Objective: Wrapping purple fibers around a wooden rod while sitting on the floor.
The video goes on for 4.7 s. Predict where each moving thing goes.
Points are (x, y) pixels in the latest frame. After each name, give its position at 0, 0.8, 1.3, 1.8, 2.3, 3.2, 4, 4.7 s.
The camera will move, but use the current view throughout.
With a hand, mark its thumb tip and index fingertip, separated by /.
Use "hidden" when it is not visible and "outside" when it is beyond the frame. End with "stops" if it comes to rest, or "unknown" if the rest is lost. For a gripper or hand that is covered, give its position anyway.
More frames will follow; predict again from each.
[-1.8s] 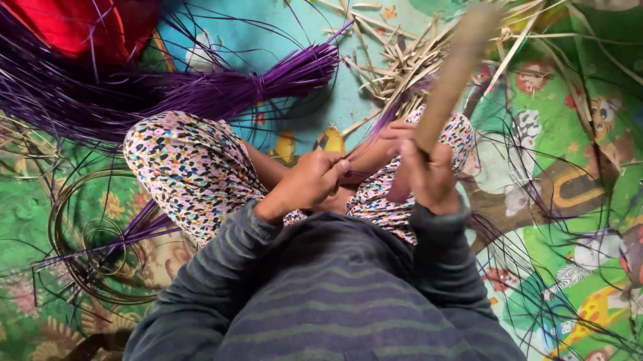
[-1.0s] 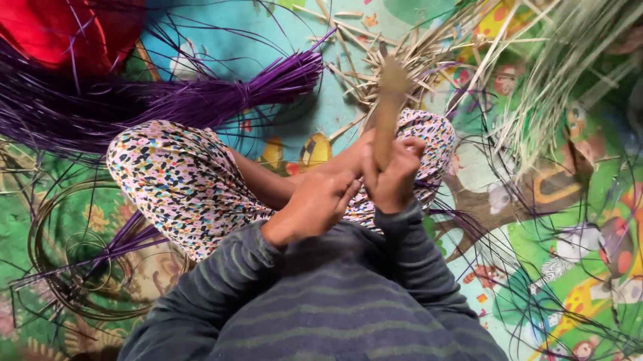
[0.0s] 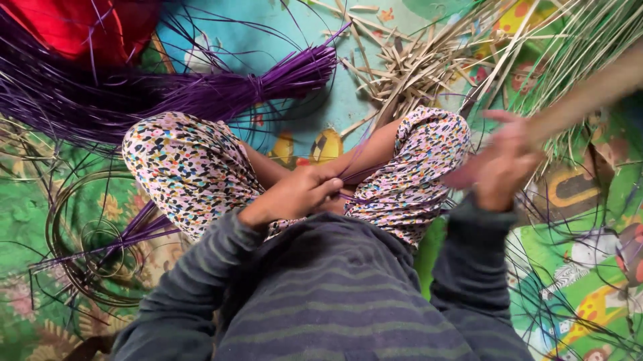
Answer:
flat wooden stick: (558, 120) (380, 109) (543, 83) (580, 120) (531, 147) (436, 109) (444, 98) (539, 143)
few loose purple fiber strands: (354, 168) (357, 173) (393, 185) (294, 165) (334, 137) (362, 155) (378, 186) (349, 142)
left hand: (339, 183)/(333, 198) (352, 188)/(358, 177) (337, 231)/(330, 236) (281, 180)/(293, 161) (312, 152)/(312, 167) (349, 170)/(345, 173) (371, 210)/(353, 213) (324, 155)/(330, 170)
right hand: (507, 131)/(493, 139) (362, 137)/(374, 146) (511, 98)/(515, 108) (568, 111)/(544, 114) (509, 146)/(488, 153) (384, 147)/(370, 156) (402, 132)/(395, 148) (514, 147)/(502, 153)

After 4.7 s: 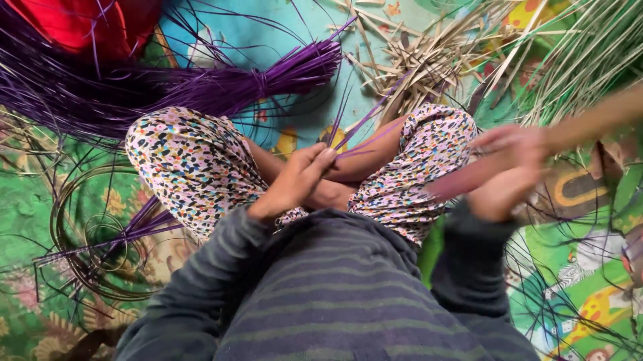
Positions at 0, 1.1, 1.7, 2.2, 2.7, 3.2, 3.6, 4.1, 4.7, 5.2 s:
flat wooden stick: (548, 140) (476, 120) (563, 133) (476, 93) (449, 99) (532, 104) (577, 130) (407, 104) (550, 114) (558, 130)
few loose purple fiber strands: (354, 138) (396, 149) (360, 131) (413, 140) (403, 145) (411, 176) (329, 143) (367, 152) (377, 192) (344, 104)
left hand: (328, 152)/(334, 167) (366, 177)/(359, 198) (230, 121)/(221, 145) (405, 155)/(411, 147) (398, 159)/(399, 157) (399, 190)/(393, 193) (321, 173)/(320, 180) (371, 171)/(366, 166) (308, 236)/(303, 229) (211, 80)/(197, 54)
right hand: (522, 144)/(509, 150) (411, 142)/(405, 139) (533, 129)/(526, 126) (436, 129)/(445, 134) (410, 135)/(404, 140) (484, 122)/(493, 132) (548, 132)/(532, 141) (371, 144)/(371, 153) (501, 129)/(503, 130) (517, 139)/(519, 142)

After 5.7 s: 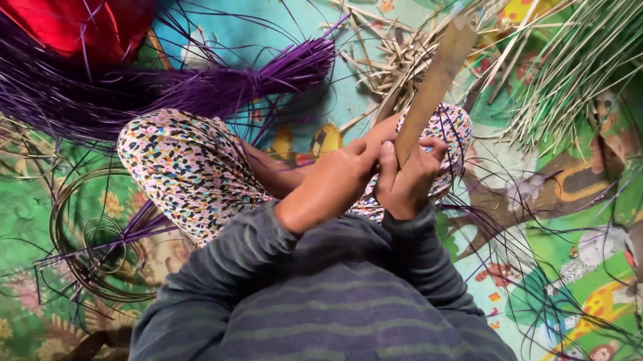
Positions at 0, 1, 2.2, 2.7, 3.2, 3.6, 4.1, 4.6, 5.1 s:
flat wooden stick: (427, 102) (455, 95) (565, 142) (606, 159) (432, 112) (488, 108) (599, 178) (583, 144) (398, 123)
few loose purple fiber strands: (380, 152) (390, 168) hidden hidden (250, 161) (252, 164) (379, 144) (331, 138) (366, 150)
left hand: (376, 163)/(386, 141) (382, 189)/(381, 189) unknown
right hand: (384, 145)/(389, 139) (413, 136)/(408, 135) (530, 150)/(518, 153) (588, 148)/(579, 148) (433, 98)/(430, 95) (429, 127)/(428, 121) (624, 147)/(608, 149) (555, 155)/(542, 164) (371, 140)/(366, 139)

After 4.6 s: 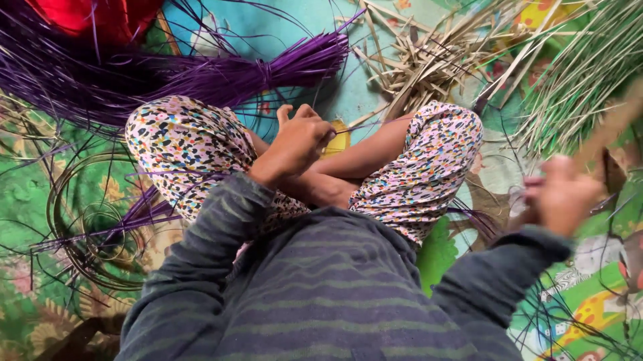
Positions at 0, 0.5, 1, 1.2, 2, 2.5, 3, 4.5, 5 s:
flat wooden stick: (588, 150) (407, 120) (547, 118) (571, 150) (459, 108) (496, 100) (546, 108) (525, 112) (553, 111)
few loose purple fiber strands: (337, 132) (373, 146) (402, 189) (371, 188) (407, 152) (408, 186) (319, 148) (340, 159) (279, 176)
left hand: (328, 139)/(332, 139) (374, 167)/(369, 162) (370, 224)/(364, 223) (322, 221)/(334, 209) (410, 160)/(406, 158) (407, 211)/(395, 215) (150, 163)/(179, 160) (202, 179)/(211, 150) unknown
right hand: (560, 160)/(546, 168) (379, 136)/(373, 135) (502, 125)/(510, 138) (563, 141)/(561, 152) (417, 131)/(417, 133) (452, 117)/(457, 130) (512, 117)/(489, 122) (489, 122)/(475, 135) (519, 121)/(505, 133)

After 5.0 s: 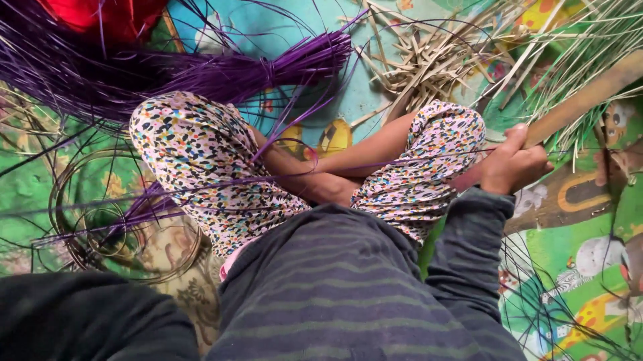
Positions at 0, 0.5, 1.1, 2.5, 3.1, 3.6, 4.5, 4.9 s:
flat wooden stick: (558, 117) (554, 127) (429, 117) (399, 104) (376, 118) (416, 115) (384, 113) (367, 110)
few loose purple fiber strands: (281, 176) (295, 132) (319, 139) (327, 150) (347, 140) (368, 145) (349, 124) (350, 140)
right hand: (523, 127)/(508, 138) (519, 127)/(510, 129) (404, 136)/(391, 141) (372, 121)/(374, 122) (347, 141)/(352, 136) (386, 122)/(388, 117) (366, 123)/(360, 106) (347, 125)/(361, 128)

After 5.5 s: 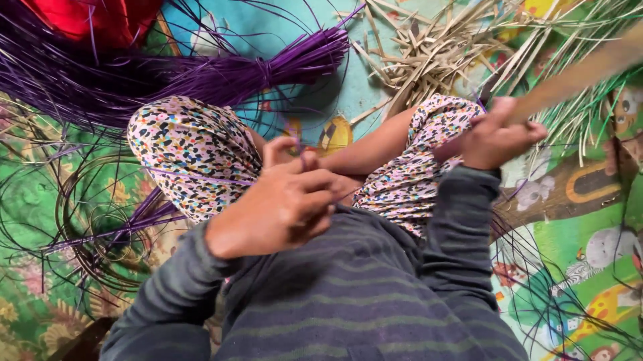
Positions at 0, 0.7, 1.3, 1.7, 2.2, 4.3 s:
flat wooden stick: (543, 97) (455, 103) (430, 106) (511, 93) (580, 133) (567, 105)
few loose purple fiber strands: (377, 175) (389, 149) (391, 148) (413, 176) (382, 208) (321, 133)
left hand: (328, 216)/(350, 191) (363, 172)/(379, 135) (390, 161)/(385, 159) (413, 192)/(398, 200) (320, 247)/(309, 248) (8, 215)/outside
right hand: (514, 99)/(523, 111) (423, 123)/(434, 134) (401, 125)/(401, 129) (468, 107)/(480, 121) (573, 124)/(553, 129) (534, 111)/(519, 125)

